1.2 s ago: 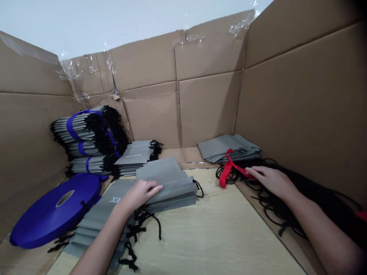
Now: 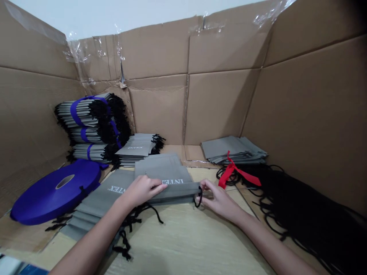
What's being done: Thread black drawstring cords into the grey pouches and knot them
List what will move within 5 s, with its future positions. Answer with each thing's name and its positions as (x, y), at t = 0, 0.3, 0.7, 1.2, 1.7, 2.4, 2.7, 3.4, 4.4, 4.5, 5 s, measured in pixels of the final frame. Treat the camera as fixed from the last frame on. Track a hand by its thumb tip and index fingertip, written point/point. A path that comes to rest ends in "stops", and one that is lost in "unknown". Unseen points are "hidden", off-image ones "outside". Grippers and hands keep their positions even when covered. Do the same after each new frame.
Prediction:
grey INTEX pouch: (175, 187) (175, 185) (173, 184) (176, 180) (178, 179) (178, 178) (178, 178) (178, 175) (182, 175) stops
black drawstring cord: (199, 196) (203, 195) (202, 189) (203, 189) (200, 190) (150, 179) (149, 178) (145, 185) (199, 186) stops
left hand: (165, 186)/(159, 193) (166, 185)/(160, 193) (163, 181)/(152, 194) (158, 171)/(156, 178) (157, 179)/(161, 178) (139, 171)/(141, 169) (132, 168)/(133, 168) (188, 188)/(187, 187) (182, 181)/(181, 189) stops
right hand: (198, 197)/(201, 192) (200, 188)/(201, 195) (206, 180)/(203, 186) (208, 179)/(203, 177) (205, 177)/(201, 179) (203, 180)/(203, 184) (202, 181)/(201, 185) (206, 183)/(201, 180) (219, 188)/(218, 193) stops

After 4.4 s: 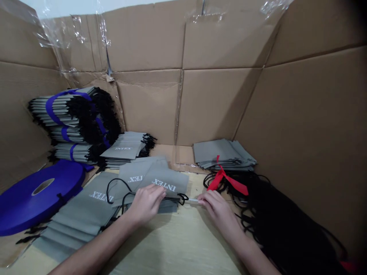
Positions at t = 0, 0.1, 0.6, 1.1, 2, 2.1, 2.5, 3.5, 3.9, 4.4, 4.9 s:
grey INTEX pouch: (165, 185) (165, 184) (164, 183) (164, 183) (167, 185) (167, 185) (168, 184) (152, 183) (148, 183) (148, 185) (148, 178)
black drawstring cord: (181, 198) (181, 197) (182, 195) (180, 195) (180, 195) (180, 195) (180, 196) (176, 198) (176, 197) (173, 196) (171, 191)
thin metal threading rod: (209, 203) (209, 203) (210, 201) (211, 203) (213, 203) (213, 202) (221, 198) (228, 201) (229, 202) (221, 207) (217, 193)
left hand: (163, 193)/(162, 200) (163, 192)/(161, 200) (163, 192)/(164, 197) (161, 192)/(164, 194) (161, 192)/(164, 194) (161, 192)/(164, 194) (161, 192)/(164, 195) (149, 190)/(155, 191) (156, 191)/(153, 195) (158, 189)/(150, 198) (153, 185)/(151, 188)
right hand: (201, 200)/(200, 204) (201, 199)/(200, 204) (202, 199)/(201, 204) (203, 201)/(199, 203) (202, 200)/(199, 203) (203, 199)/(200, 201) (208, 199)/(204, 201) (209, 198)/(204, 197) (209, 199)/(204, 197) (201, 198)/(197, 198) (204, 186)/(199, 187)

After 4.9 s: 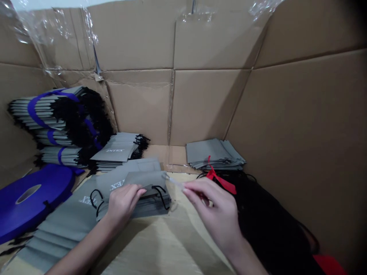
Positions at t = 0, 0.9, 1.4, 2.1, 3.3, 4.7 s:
grey INTEX pouch: (138, 183) (139, 188) (141, 187) (142, 188) (145, 188) (148, 189)
black drawstring cord: (161, 194) (163, 195) (165, 195) (166, 198) (164, 216) (162, 218)
thin metal threading rod: (201, 199) (209, 210) (213, 211) (217, 214) (205, 201) (199, 218)
left hand: (143, 190)/(141, 192) (145, 191)/(142, 197) (146, 192)/(141, 199) (150, 195)/(151, 199) (149, 206)/(162, 210) (155, 213)/(157, 213)
right hand: (189, 192)/(184, 193) (185, 203)/(184, 204) (188, 201)/(187, 203) (189, 202)/(187, 205) (189, 206)/(181, 206) (180, 216)/(174, 215)

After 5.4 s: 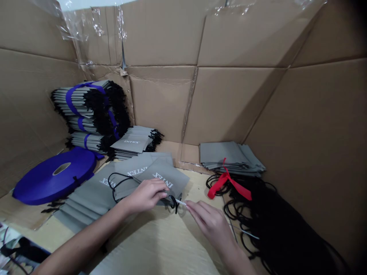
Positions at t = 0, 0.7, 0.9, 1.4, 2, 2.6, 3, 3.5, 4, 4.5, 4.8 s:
grey INTEX pouch: (163, 180) (163, 179) (164, 179) (164, 179) (165, 179) (165, 179) (165, 179) (167, 179) (166, 182) (164, 182) (177, 187)
black drawstring cord: (173, 202) (174, 202) (174, 202) (175, 202) (174, 201) (174, 202) (172, 205) (174, 203) (174, 206) (172, 209) (174, 211)
thin metal threading rod: (212, 217) (212, 217) (211, 217) (211, 217) (210, 218) (213, 221) (217, 228) (215, 224) (210, 224) (206, 226) (205, 223)
left hand: (168, 194)/(168, 197) (169, 194)/(168, 196) (169, 194)/(168, 195) (169, 194)/(168, 196) (169, 193)/(169, 195) (170, 194)/(167, 195) (170, 195)/(167, 198) (169, 195)/(168, 196) (168, 200)/(167, 198) (166, 201)/(163, 201) (170, 201)/(169, 203)
right hand: (190, 208)/(185, 205) (191, 208)/(185, 204) (191, 208)/(185, 204) (191, 208)/(185, 204) (190, 207)/(184, 205) (191, 210)/(185, 206) (194, 214)/(183, 206) (191, 210)/(185, 208) (190, 212)/(184, 209) stops

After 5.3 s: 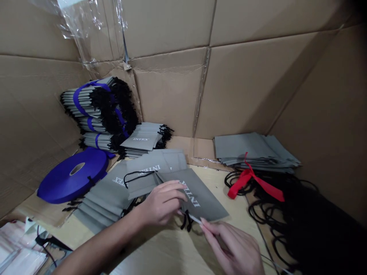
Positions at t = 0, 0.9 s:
grey INTEX pouch: (192, 194) (188, 187)
black drawstring cord: (186, 221) (192, 214)
left hand: (183, 209)/(181, 211) (187, 202)/(185, 202)
right hand: (207, 226)/(205, 231) (208, 218)/(206, 225)

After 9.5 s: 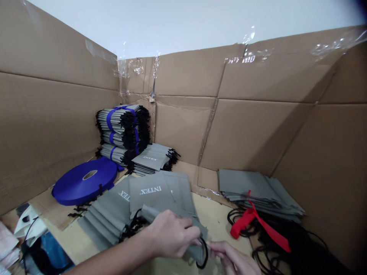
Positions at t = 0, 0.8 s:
grey INTEX pouch: (175, 227) (170, 221)
left hand: (198, 243)/(189, 237) (188, 232)/(182, 232)

